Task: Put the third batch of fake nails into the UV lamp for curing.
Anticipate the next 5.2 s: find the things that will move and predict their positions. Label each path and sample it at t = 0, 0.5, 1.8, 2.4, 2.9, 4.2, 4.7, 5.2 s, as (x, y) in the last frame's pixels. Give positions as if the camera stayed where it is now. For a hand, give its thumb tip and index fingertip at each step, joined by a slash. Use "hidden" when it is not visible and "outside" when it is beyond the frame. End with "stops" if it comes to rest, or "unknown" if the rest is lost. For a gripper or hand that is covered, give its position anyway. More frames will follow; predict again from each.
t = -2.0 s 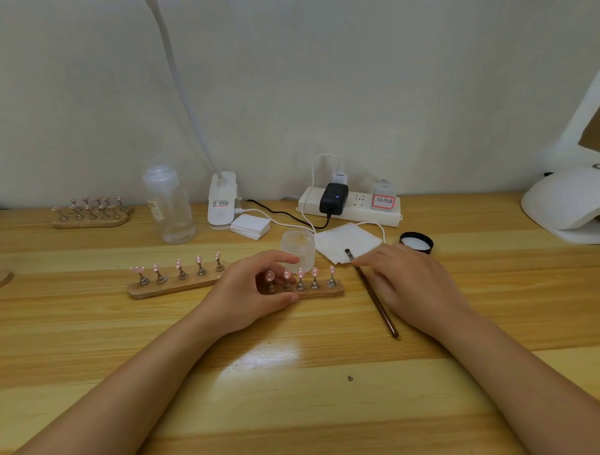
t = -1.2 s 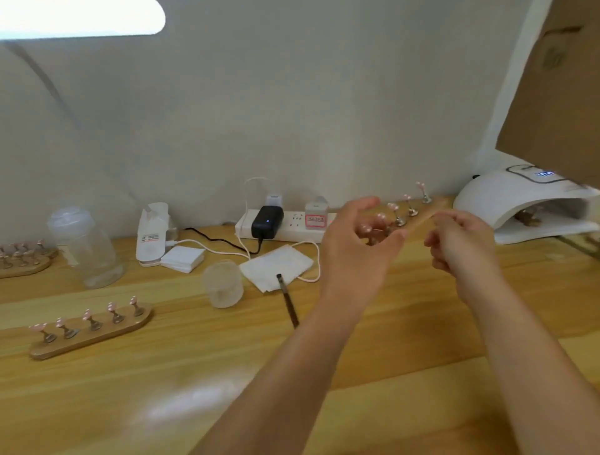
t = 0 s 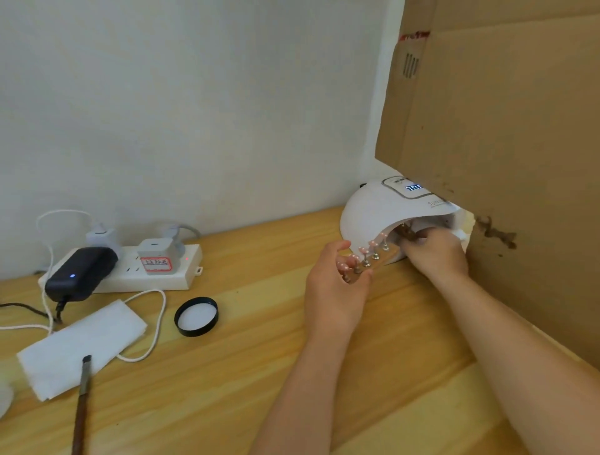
wooden stand with five fake nails: (367, 260) (371, 262) (373, 268) (420, 267) (428, 261) (402, 233) stops
wooden stand with fake nails: (408, 232) (436, 251) (459, 238) stops
left hand: (371, 268)/(357, 241) (370, 268)/(356, 241) (373, 275)/(358, 239) (365, 267)/(328, 228) (352, 267)/(332, 233) (350, 247)/(363, 224) (393, 183)/(400, 177) (387, 186)/(409, 147)
right hand: (398, 235)/(406, 247) (412, 259)/(428, 277) (392, 247)/(392, 258) (452, 268)/(449, 271) (453, 278)/(446, 277) (367, 265)/(374, 287) (349, 293)/(375, 311) (346, 282)/(359, 297)

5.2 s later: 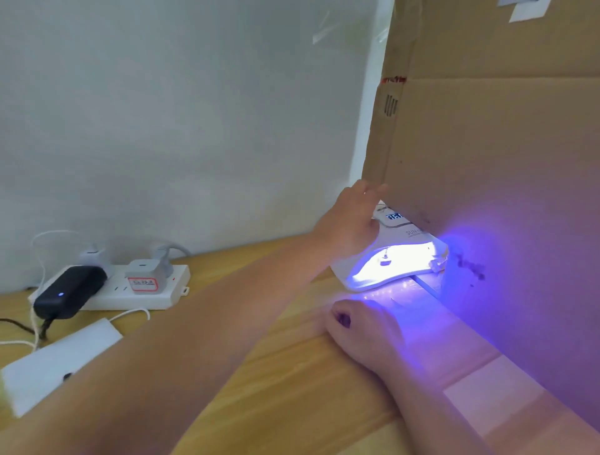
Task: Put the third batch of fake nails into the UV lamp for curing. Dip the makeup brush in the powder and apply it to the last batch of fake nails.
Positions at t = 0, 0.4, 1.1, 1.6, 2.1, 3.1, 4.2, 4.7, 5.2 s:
brown-handled makeup brush: (67, 377) (67, 377) (67, 377) (36, 444) outside (22, 416) outside outside (56, 312)
left hand: (364, 216)/(385, 181) outside/(39, 392) outside outside outside outside outside outside outside
right hand: (325, 308)/(337, 322) (321, 307)/(339, 328) (53, 427)/(3, 428) outside outside outside outside outside outside

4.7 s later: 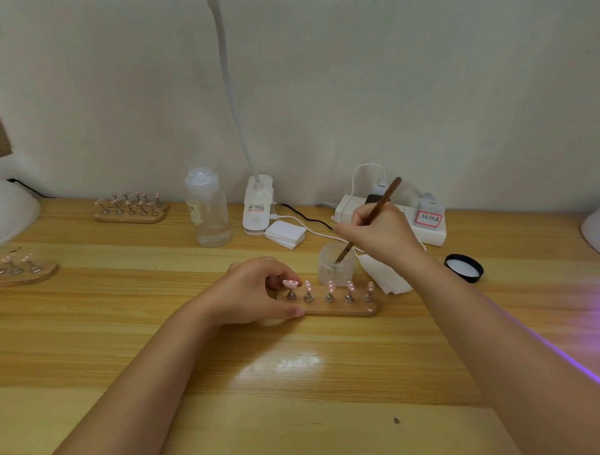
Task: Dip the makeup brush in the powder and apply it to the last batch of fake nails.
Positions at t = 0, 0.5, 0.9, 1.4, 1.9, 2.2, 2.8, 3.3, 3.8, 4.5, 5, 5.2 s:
wooden stand with five fake nails: (327, 305) (339, 322) stops
brown-handled makeup brush: (367, 220) (407, 222) (421, 222) (443, 257) (423, 277) (434, 286) (424, 296) (449, 317) (440, 318) (440, 319) (451, 316) (443, 317)
pink fake nail on metal peg: (369, 292) (355, 292) (355, 292) (355, 292) (362, 298) (348, 274) (340, 292) (347, 303) (345, 303) (344, 301) (347, 304) (347, 306)
left hand: (308, 311)/(307, 283) (328, 298)/(319, 264) (365, 288)/(358, 260) (367, 290)/(360, 272) (370, 293)/(368, 286) (351, 277)/(354, 280) (341, 303)/(360, 301) (342, 307)/(355, 319) (341, 307)/(350, 316) (342, 306)/(347, 318) (344, 311)/(363, 320) (340, 314)/(365, 315)
right hand: (336, 225)/(355, 237) (376, 214)/(387, 227) (393, 212)/(398, 225) (423, 212)/(401, 237) (391, 235)/(384, 247) (390, 237)/(384, 265) (387, 248)/(362, 270) (392, 268)/(374, 305) (383, 271)/(365, 306) (384, 272)/(364, 305) (398, 267)/(374, 301) (388, 267)/(368, 301)

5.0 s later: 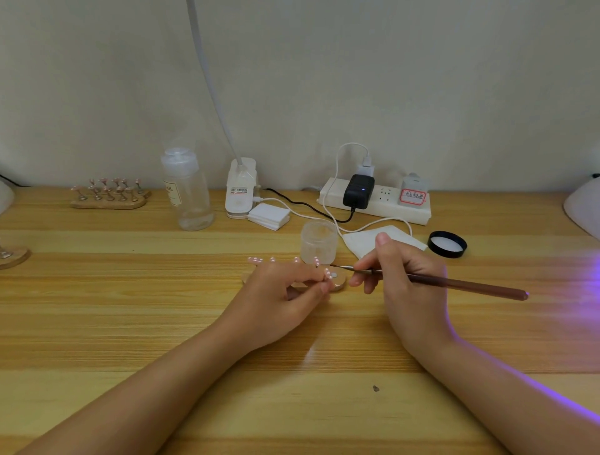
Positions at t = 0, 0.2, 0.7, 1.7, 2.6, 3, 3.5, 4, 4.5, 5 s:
pink fake nail on metal peg: (327, 276) (327, 278) (327, 277) (326, 278) (332, 286) stops
left hand: (324, 284)/(343, 291) (321, 287)/(345, 286) (320, 286)/(341, 290) (320, 286)/(337, 289) (332, 294)/(345, 277) (332, 293)/(346, 289) (332, 296)/(343, 291) stops
right hand: (376, 235)/(353, 269) (366, 235)/(347, 270) (370, 239)/(353, 276) (372, 241)/(355, 281) (385, 235)/(364, 274) (373, 243)/(354, 281) (366, 239)/(353, 282) (375, 240)/(356, 281) (378, 243)/(360, 286) (375, 244)/(358, 286)

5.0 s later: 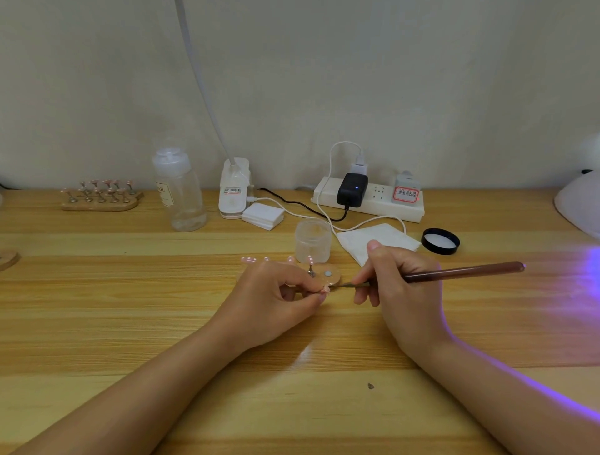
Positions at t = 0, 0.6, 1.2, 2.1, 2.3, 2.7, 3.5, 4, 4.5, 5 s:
wooden stand with five fake nails: (304, 281) (304, 281) (304, 281) (304, 281) (304, 281) (304, 281) (304, 281) (304, 281) (304, 281) (288, 281)
brown-handled makeup brush: (427, 276) (426, 272) (429, 275) (423, 280) (427, 278) (425, 278) (390, 288) (388, 293) (395, 273) (382, 278)
pink fake nail on metal peg: (325, 288) (325, 288) (325, 280) (321, 275) (322, 274) (321, 275) (320, 268) (320, 266) (338, 246) (329, 263)
left hand: (324, 294)/(334, 292) (325, 293)/(338, 288) (327, 290)/(343, 283) (318, 283)/(333, 296) (319, 283)/(335, 294) (318, 280)/(333, 292) (318, 277)/(337, 281) (325, 275)/(340, 269) (309, 250)/(312, 241) (291, 285)/(285, 237)
right hand: (368, 241)/(351, 284) (368, 233)/(352, 279) (372, 230)/(356, 273) (356, 236)/(345, 278) (368, 238)/(351, 282) (364, 240)/(347, 284) (314, 269)/(333, 247) (314, 273)/(333, 253) (332, 247)/(352, 235) (325, 261)/(340, 247)

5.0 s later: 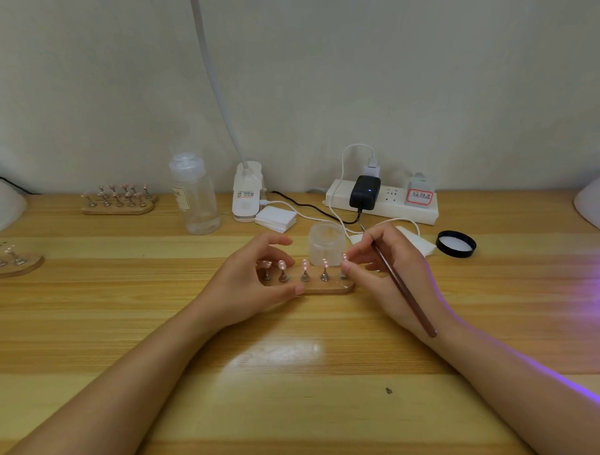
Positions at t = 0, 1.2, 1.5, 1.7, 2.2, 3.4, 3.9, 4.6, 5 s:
brown-handled makeup brush: (398, 281) (398, 289) (398, 291) (398, 291) (397, 290) (350, 197) (378, 184) (422, 177) (412, 249)
pink fake nail on metal peg: (325, 270) (325, 270) (335, 273) (336, 274) (332, 268) (312, 246) (315, 244) (316, 237) (314, 237)
left hand: (307, 289)/(300, 241) (334, 285)/(327, 265) (343, 283)/(336, 267) (342, 282)/(338, 272) (325, 270)/(328, 268) (320, 257)/(324, 246) (320, 257)/(325, 242) (318, 250)/(324, 233) (315, 249)/(320, 231)
right hand: (340, 265)/(355, 251) (349, 285)/(361, 270) (348, 284)/(360, 271) (347, 285)/(359, 271) (353, 277)/(355, 267) (319, 208)/(335, 219) (349, 180)/(363, 194) (390, 149)/(388, 180) (360, 190)/(337, 226)

